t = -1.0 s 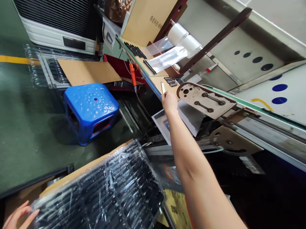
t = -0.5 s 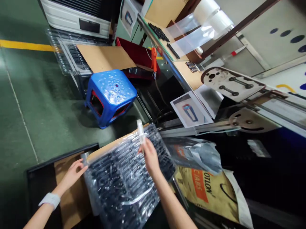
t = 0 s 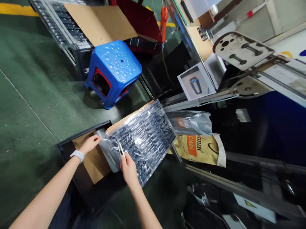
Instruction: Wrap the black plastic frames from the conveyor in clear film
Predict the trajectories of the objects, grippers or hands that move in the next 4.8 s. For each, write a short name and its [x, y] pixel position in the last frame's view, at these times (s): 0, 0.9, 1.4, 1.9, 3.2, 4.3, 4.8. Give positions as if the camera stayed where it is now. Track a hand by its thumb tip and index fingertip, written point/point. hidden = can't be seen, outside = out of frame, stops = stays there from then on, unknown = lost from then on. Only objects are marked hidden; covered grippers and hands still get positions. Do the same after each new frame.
white utility knife: [121, 149] [134, 178] [140, 190] outside [137, 190] [138, 191] [133, 175]
clear plastic wrapping film: [135, 144] [134, 142] [132, 140] [133, 136] [142, 132] [142, 130] [146, 130]
left hand: [103, 138]/[102, 139] [99, 136]/[97, 138] [85, 132]/[83, 135] [96, 138]/[94, 134] [119, 162]/[117, 163] [103, 131]/[102, 132] [115, 145]/[114, 149]
right hand: [121, 153]/[117, 155] [116, 155]/[115, 147] [140, 198]/[141, 191] outside [135, 184]/[132, 185] [137, 185]/[134, 187] [131, 173]/[130, 174]

